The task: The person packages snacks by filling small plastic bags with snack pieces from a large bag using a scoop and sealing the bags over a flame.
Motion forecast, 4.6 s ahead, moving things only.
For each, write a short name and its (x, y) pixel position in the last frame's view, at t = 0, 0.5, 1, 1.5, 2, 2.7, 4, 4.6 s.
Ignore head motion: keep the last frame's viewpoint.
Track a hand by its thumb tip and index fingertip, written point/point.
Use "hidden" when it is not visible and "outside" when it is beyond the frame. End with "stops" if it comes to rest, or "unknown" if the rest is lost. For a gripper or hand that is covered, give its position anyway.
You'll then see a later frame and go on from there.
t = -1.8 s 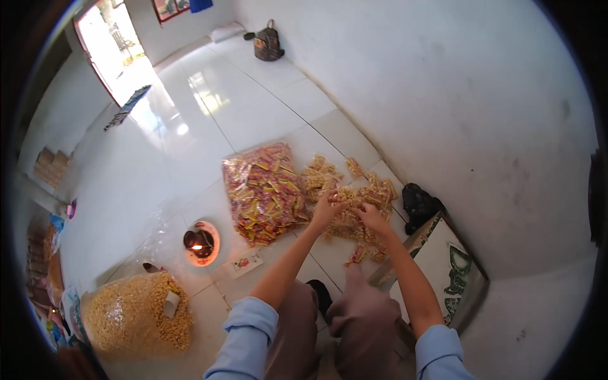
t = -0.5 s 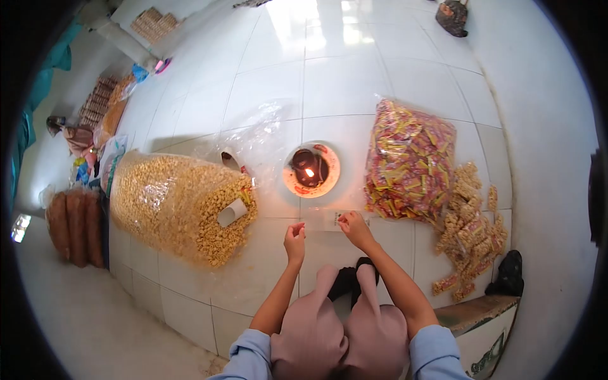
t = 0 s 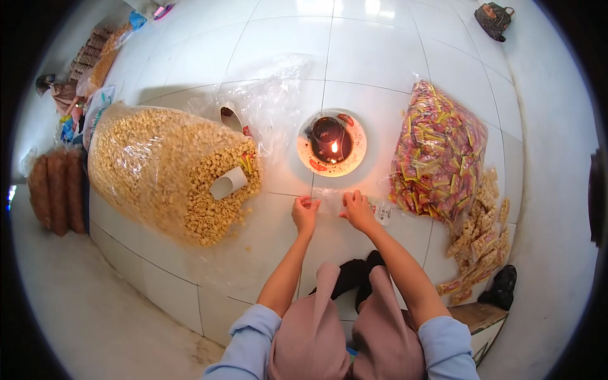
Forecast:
small clear plastic bag: (327, 201) (327, 200) (325, 200) (323, 208) (350, 248) (347, 230) (336, 235) (314, 233)
left hand: (319, 202)/(307, 197) (317, 202)/(310, 197) (314, 201)/(310, 202) (303, 214)/(314, 213) (356, 271)/(337, 243) (347, 264)/(337, 248) (322, 291)/(325, 275) (279, 278)/(272, 266)
right hand: (341, 214)/(346, 202) (342, 214)/(348, 201) (342, 213)/(348, 201) (362, 211)/(340, 200) (432, 235)/(435, 223) (403, 240)/(412, 221) (375, 273)/(354, 259) (364, 275)/(349, 252)

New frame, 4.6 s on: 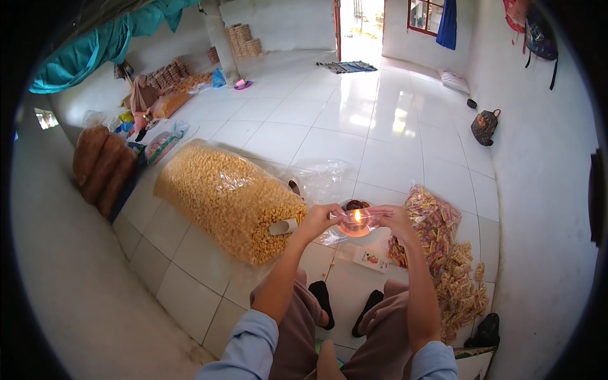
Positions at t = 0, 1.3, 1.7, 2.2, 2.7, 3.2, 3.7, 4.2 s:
white plastic scoop: (282, 227) (282, 227) (282, 227) (282, 228) (296, 220) (279, 238) (283, 209) (286, 208)
small clear plastic bag: (353, 222) (359, 217) (298, 220) (272, 248) (267, 232) (262, 236) (270, 228) (273, 227)
left hand: (346, 218)/(342, 217) (359, 220)/(358, 203) (301, 224)/(295, 216) (277, 246)/(272, 245) (273, 230)/(265, 227) (268, 237)/(261, 232) (276, 229)/(267, 222) (281, 228)/(269, 221)
right hand: (374, 217)/(369, 211) (360, 215)/(357, 209) (299, 219)/(296, 216) (289, 231)/(284, 218) (303, 221)/(295, 208) (284, 240)/(277, 227) (292, 214)/(286, 199) (296, 212)/(289, 199)

